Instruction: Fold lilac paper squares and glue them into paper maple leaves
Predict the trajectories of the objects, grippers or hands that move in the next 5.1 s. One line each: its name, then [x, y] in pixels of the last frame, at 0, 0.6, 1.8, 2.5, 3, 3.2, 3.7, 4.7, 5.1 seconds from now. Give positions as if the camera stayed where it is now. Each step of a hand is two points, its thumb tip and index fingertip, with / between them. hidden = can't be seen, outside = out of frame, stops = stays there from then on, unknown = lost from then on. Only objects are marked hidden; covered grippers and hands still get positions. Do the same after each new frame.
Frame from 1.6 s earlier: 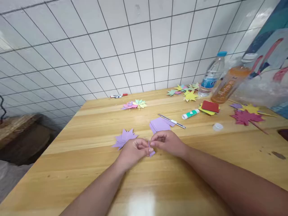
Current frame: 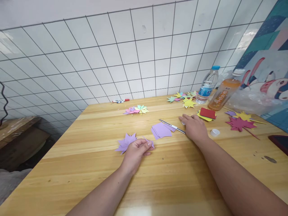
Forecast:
green and white glue stick: [181, 128] [172, 137] [167, 145] [165, 146] [170, 133] [175, 120] [176, 119] [176, 117] [178, 116]
thin lilac paper stem: [151, 144] [152, 143] [154, 144] [154, 144] [154, 144] [152, 143] [149, 144] [135, 135] [136, 136]
left hand: [152, 142]/[151, 145] [153, 140]/[155, 143] [155, 142]/[157, 144] [154, 142]/[157, 144] [153, 141]/[156, 144] [151, 140]/[153, 144] [150, 140]/[149, 144] [136, 135]/[137, 141] [136, 135]/[139, 137]
right hand: [188, 124]/[180, 117] [172, 132]/[174, 133] [163, 143]/[166, 142] [161, 144]/[164, 143] [167, 133]/[172, 130] [174, 122]/[176, 114] [176, 120]/[175, 114] [177, 119]/[174, 114] [184, 115]/[178, 114]

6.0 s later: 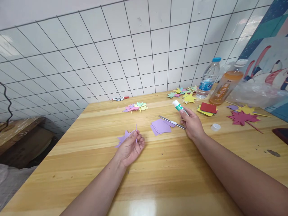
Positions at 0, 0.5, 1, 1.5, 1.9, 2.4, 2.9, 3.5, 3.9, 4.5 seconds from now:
green and white glue stick: [180, 108] [183, 105] [185, 110] [183, 109] [181, 110] [184, 110] [181, 112] [170, 131] [157, 141] [156, 142]
thin lilac paper stem: [136, 134] [136, 140] [138, 138] [139, 142] [152, 150] [169, 160] stops
lilac paper maple leaf: [124, 139] [124, 139] [124, 139] [124, 139] [124, 139] [131, 139] [135, 141] [150, 146] [147, 145] [147, 145]
left hand: [137, 133]/[138, 132] [137, 133]/[137, 130] [134, 130]/[141, 127] [138, 132]/[140, 127] [150, 141]/[152, 137] [126, 136]/[129, 129] [131, 138]/[130, 132] [152, 165]/[157, 152] [151, 164]/[154, 153] [152, 164]/[154, 151]
right hand: [180, 111]/[180, 106] [184, 108]/[184, 104] [184, 113]/[186, 109] [179, 116]/[188, 102] [184, 113]/[183, 109] [187, 107]/[187, 108] [183, 111]/[182, 108] [166, 131]/[166, 131] [151, 143]/[154, 141] [150, 145]/[154, 141]

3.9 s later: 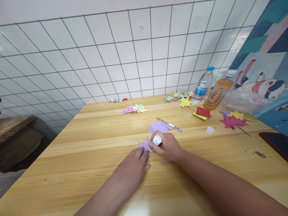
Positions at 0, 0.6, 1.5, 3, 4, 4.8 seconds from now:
green and white glue stick: [155, 142] [154, 143] [155, 140] [157, 141] [165, 134] [159, 138]
lilac paper maple leaf: [145, 146] [145, 146] [145, 144] [150, 145] [155, 145] [153, 144]
left hand: [149, 165]/[152, 154] [150, 166]/[152, 153] [159, 169]/[153, 150] [158, 168]/[159, 157] [157, 165]/[161, 158] [167, 172]/[163, 154]
right hand: [150, 144]/[153, 142] [149, 147]/[153, 143] [149, 142]/[152, 138] [152, 142]/[154, 139] [160, 133]/[163, 133] [153, 141]/[156, 139]

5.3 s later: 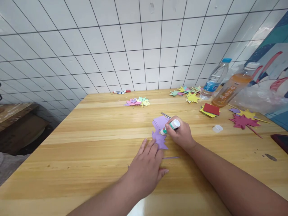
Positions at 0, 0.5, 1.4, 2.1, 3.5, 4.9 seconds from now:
green and white glue stick: [170, 127] [169, 130] [163, 131] [163, 133] [166, 128] [183, 109]
lilac paper maple leaf: [159, 140] [161, 141] [160, 143] [156, 141] [159, 142] [154, 145]
left hand: [169, 169]/[164, 153] [170, 169]/[163, 156] [173, 172]/[167, 153] [171, 167]/[167, 146] [165, 161]/[165, 150] [145, 150]/[142, 136]
right hand: [165, 125]/[168, 126] [164, 128]/[167, 129] [157, 135]/[160, 132] [156, 136]/[159, 134] [161, 128]/[164, 128] [181, 113]/[182, 106]

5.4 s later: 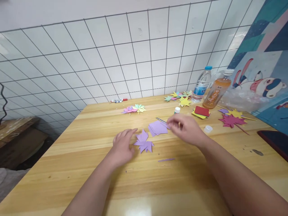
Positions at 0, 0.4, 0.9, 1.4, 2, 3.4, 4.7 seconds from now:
thin lilac paper stem: [166, 160] [163, 158] [158, 150] [153, 154] [152, 155] [155, 156] [155, 156]
lilac paper maple leaf: [144, 143] [144, 144] [148, 148] [148, 149] [148, 149] [150, 146] [147, 149]
left hand: [132, 146]/[137, 130] [138, 142]/[139, 139] [142, 140]/[144, 137] [148, 143]/[144, 143] [149, 145]/[145, 143] [146, 148]/[150, 142] [145, 140]/[142, 145]
right hand: [171, 126]/[167, 124] [169, 154]/[168, 157] [161, 147]/[160, 150] [156, 149]/[158, 154] [156, 149]/[157, 153] [174, 128]/[174, 130] [153, 152]/[153, 158]

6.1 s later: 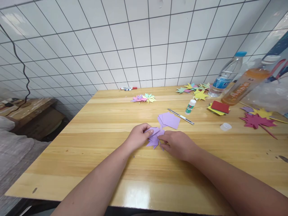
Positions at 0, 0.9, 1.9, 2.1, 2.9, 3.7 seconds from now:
folded lilac paper leaf segment: [153, 131] [149, 125] [153, 131] [154, 131] [157, 132] [157, 134]
left hand: [154, 130]/[152, 133] [150, 124]/[149, 127] [153, 130]/[152, 133] [153, 130]/[152, 133] [156, 132]/[156, 134] [155, 135]/[151, 138]
right hand: [163, 144]/[161, 144] [166, 134]/[158, 132] [164, 138]/[165, 142] [163, 139]/[165, 142] [163, 128]/[162, 128] [161, 129]/[160, 130]

